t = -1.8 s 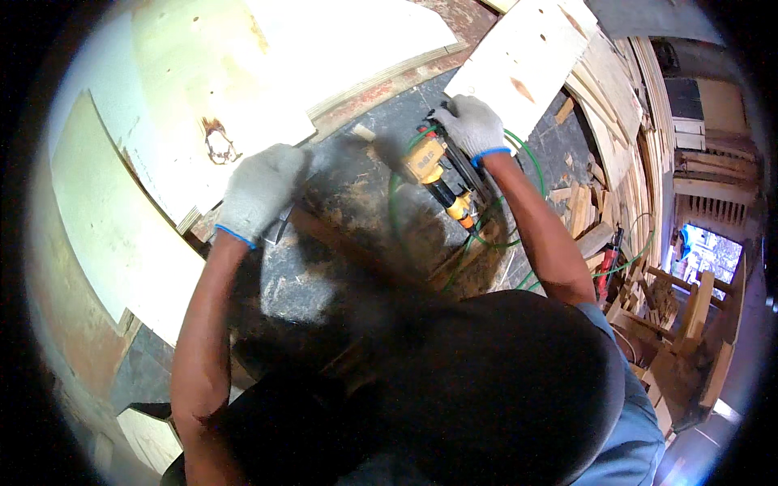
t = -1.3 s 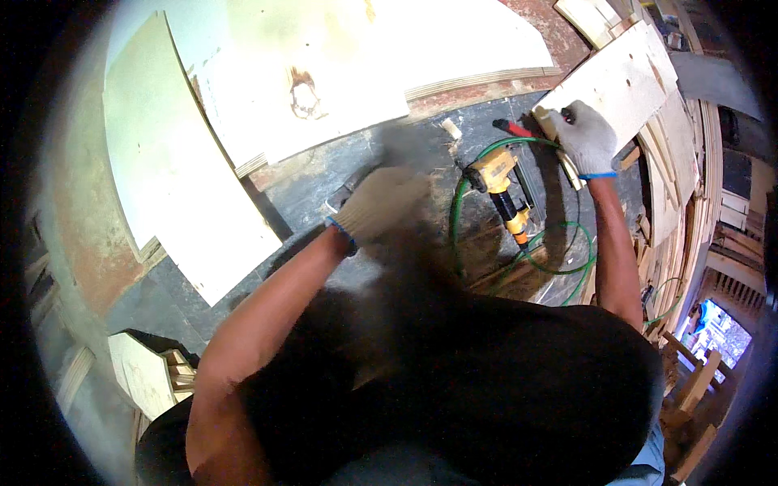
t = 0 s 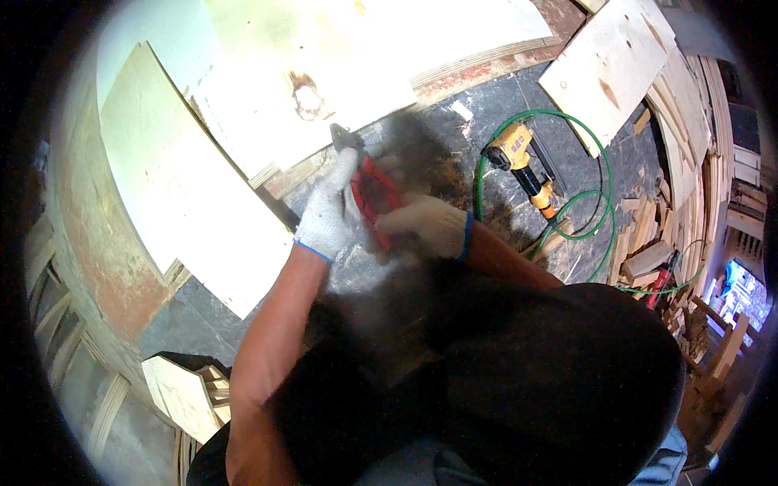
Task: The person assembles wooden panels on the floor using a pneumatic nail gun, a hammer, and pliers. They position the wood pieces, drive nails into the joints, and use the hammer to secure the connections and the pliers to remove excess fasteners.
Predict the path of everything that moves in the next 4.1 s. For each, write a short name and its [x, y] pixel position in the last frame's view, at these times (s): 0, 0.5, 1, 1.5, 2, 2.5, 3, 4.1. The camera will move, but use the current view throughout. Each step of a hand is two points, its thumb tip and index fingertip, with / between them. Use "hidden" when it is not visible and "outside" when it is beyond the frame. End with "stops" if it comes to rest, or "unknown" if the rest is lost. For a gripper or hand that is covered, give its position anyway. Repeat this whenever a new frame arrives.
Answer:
red-handled pliers: [365, 180] [409, 124] [443, 110] [443, 123] [539, 125] [548, 128] [510, 161] [510, 161]
notched plywood panel with a large brown knot: [310, 55] [321, 37] [354, 24] [352, 30] [323, 47] [240, 100] [240, 155] [246, 144]
left hand: [345, 153]/[374, 146] [307, 137]/[336, 142] [352, 119]/[368, 127] [355, 124]/[372, 130] [327, 107]/[334, 109] [146, 283]/[151, 274] [135, 307]/[136, 301] [185, 237]/[184, 196]
right hand: [379, 227]/[373, 238] [457, 159]/[456, 122] [481, 139]/[478, 118] [455, 174]/[439, 167] [543, 138]/[531, 123] [551, 148]/[559, 162] [398, 44]/[412, 42] [414, 124]/[410, 119]

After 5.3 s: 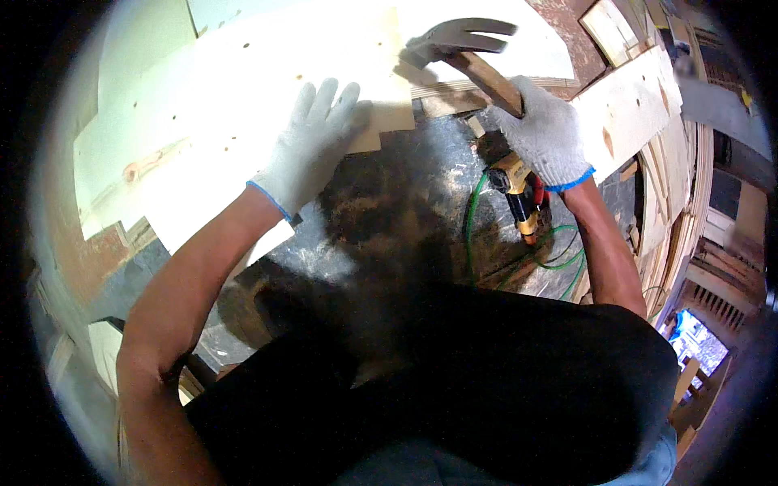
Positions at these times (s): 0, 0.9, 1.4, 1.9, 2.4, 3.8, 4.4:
red-handled pliers: [537, 188] [537, 188] [537, 188] [537, 188] [563, 163] [431, 121] [424, 124]
claw hammer with wooden handle: [477, 69] [460, 69] [458, 37] [468, 152] hidden hidden hidden
notched plywood panel with a large brown knot: [243, 109] [243, 109] [243, 109] [243, 109] [268, 32] [257, 83] [256, 84]
left hand: [333, 138]/[367, 98] [338, 139]/[364, 102] [338, 136]/[365, 102] [333, 137]/[363, 101] [279, 25]/outside [328, 180]/[341, 211] [314, 169]/[342, 202]
right hand: [491, 109]/[504, 95] [474, 97]/[487, 82] [481, 81]/[500, 63] [471, 193]/[483, 178] [532, 179]/[547, 177] [441, 152]/[447, 131] [425, 152]/[425, 136]

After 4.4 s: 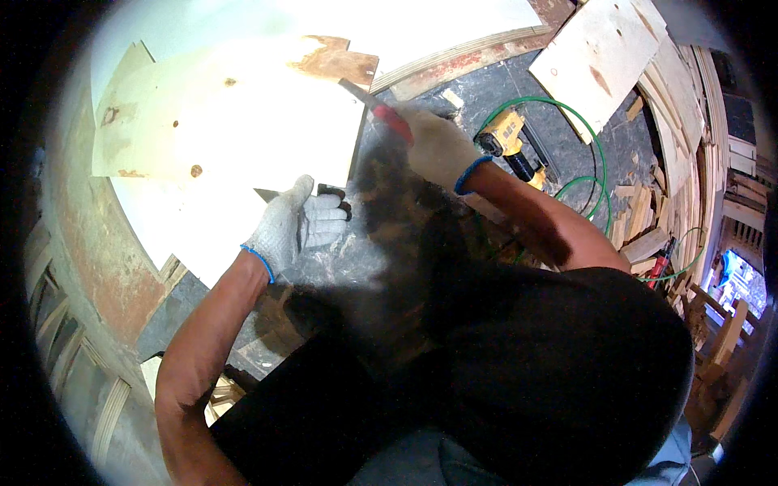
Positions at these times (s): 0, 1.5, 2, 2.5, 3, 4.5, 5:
red-handled pliers: [382, 111] [368, 129] [369, 128] [360, 229] stops
notched plywood panel with a large brown knot: [237, 119] [229, 124] [229, 124] [209, 131] [191, 188] [279, 32] [351, 18]
left hand: [307, 178]/[340, 201] [295, 113]/[297, 83] [292, 112]/[299, 86] [288, 114]/[295, 93] [181, 279]/[189, 278] [156, 212]/[163, 201] [176, 168]/[185, 169]
right hand: [404, 136]/[400, 121] [377, 167]/[376, 179] [397, 171]/[404, 174] [384, 193]/[381, 180] [327, 252]/[324, 243] outside/[507, 5] [492, 36]/[467, 38]

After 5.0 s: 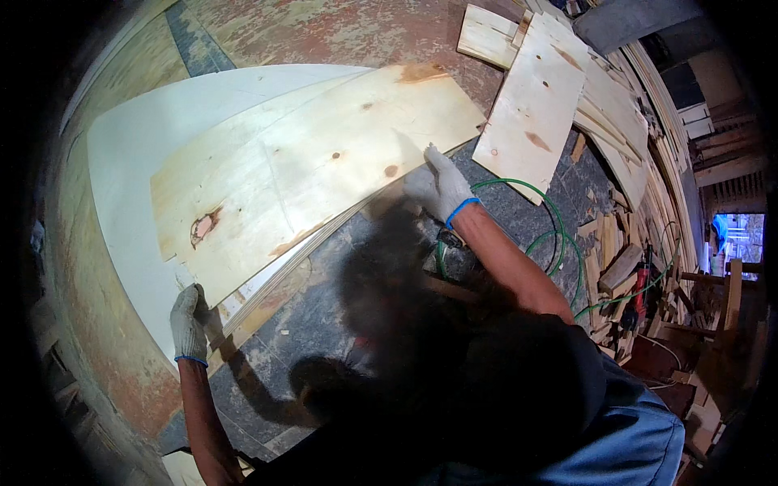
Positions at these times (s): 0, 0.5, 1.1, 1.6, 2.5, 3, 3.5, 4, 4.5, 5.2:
notched plywood panel with a large brown knot: [316, 164] [351, 184] [488, 60] stops
plain curved plywood panel with notches: [255, 119] [255, 119] [285, 165] [311, 152] [296, 206] [258, 245] [219, 201] [296, 177] [306, 173] [328, 150]
left hand: [191, 290]/[199, 290] [300, 316]/[307, 320] [163, 269]/[161, 263] [161, 256]/[157, 248] [213, 339]/[226, 329] [185, 262]/[194, 259] [143, 203]/[141, 215] [176, 295]/[166, 288] [185, 300]/[174, 294] [257, 253]/[242, 246]
right hand: [431, 144]/[411, 152] [432, 136]/[433, 117] [551, 91]/[543, 103] [446, 105]/[451, 109] [449, 128]/[440, 133] [378, 359]/[376, 363] [377, 266]/[373, 263] [368, 142]/[380, 128] [465, 81]/[477, 79] [474, 89]/[479, 89]

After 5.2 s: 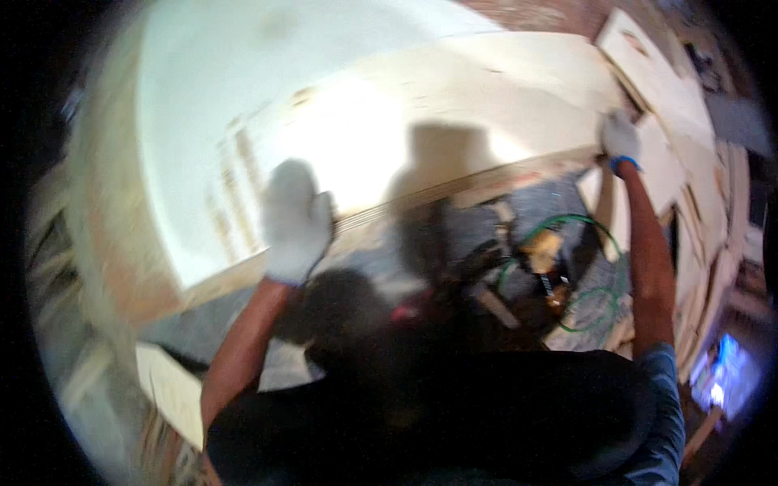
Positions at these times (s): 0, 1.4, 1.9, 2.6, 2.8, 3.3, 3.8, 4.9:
claw hammer with wooden handle: [496, 306] [496, 306] [496, 306] [496, 306] [496, 306] [540, 320] [627, 345] [668, 341]
plain curved plywood panel with notches: [444, 115] [602, 379] stops
layered plywood panel with a brown streak: [170, 389] [164, 388] [169, 369] [257, 323] [307, 280] [321, 299] [341, 326] [327, 376]
left hand: [315, 200]/[299, 186] [194, 370]/[196, 353] [269, 370]/[275, 357] [220, 372]/[198, 343] [211, 367]/[188, 334] [233, 378]/[203, 340] [245, 402]/[242, 380] [264, 420]/[251, 406]
right hand: [601, 115]/[605, 116] [258, 231]/[288, 230] [214, 338]/[235, 306] [459, 235]/[464, 153] [510, 294]/[521, 277] [476, 309]/[491, 304] [561, 390]/[561, 351] [564, 384]/[582, 367]

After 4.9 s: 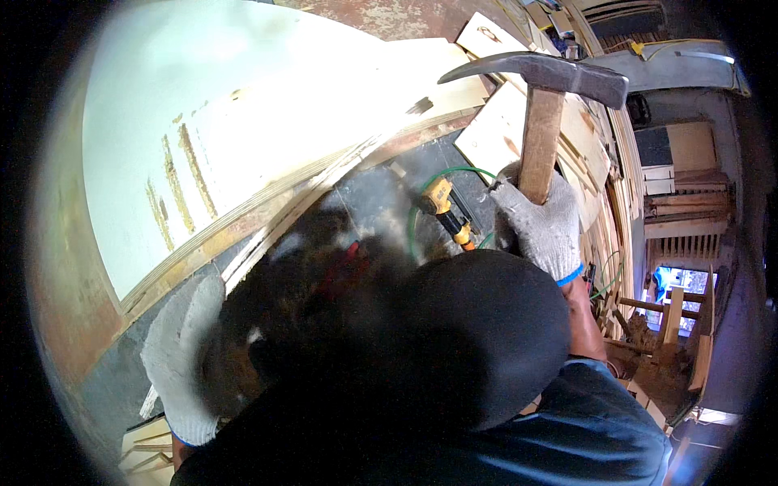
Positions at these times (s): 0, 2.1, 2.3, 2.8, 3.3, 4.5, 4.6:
claw hammer with wooden handle: [542, 134] [363, 104] [495, 103] [458, 134] [429, 126] [410, 179] [412, 183]
layered plywood panel with a brown streak: [298, 207] [250, 177] [290, 164] [300, 174] [280, 167] [130, 258] [147, 276]
left hand: [224, 319]/[215, 272] [177, 202]/[167, 179] [204, 238]/[188, 191] [225, 256]/[200, 203] [195, 242]/[186, 202] [80, 381]/[93, 391] [100, 395]/[117, 395]
right hand: [488, 192]/[498, 194] [359, 151]/[370, 146] [463, 149]/[463, 167] [445, 177]/[443, 186] [407, 167]/[407, 181] [394, 206]/[394, 213] [398, 209]/[396, 216]

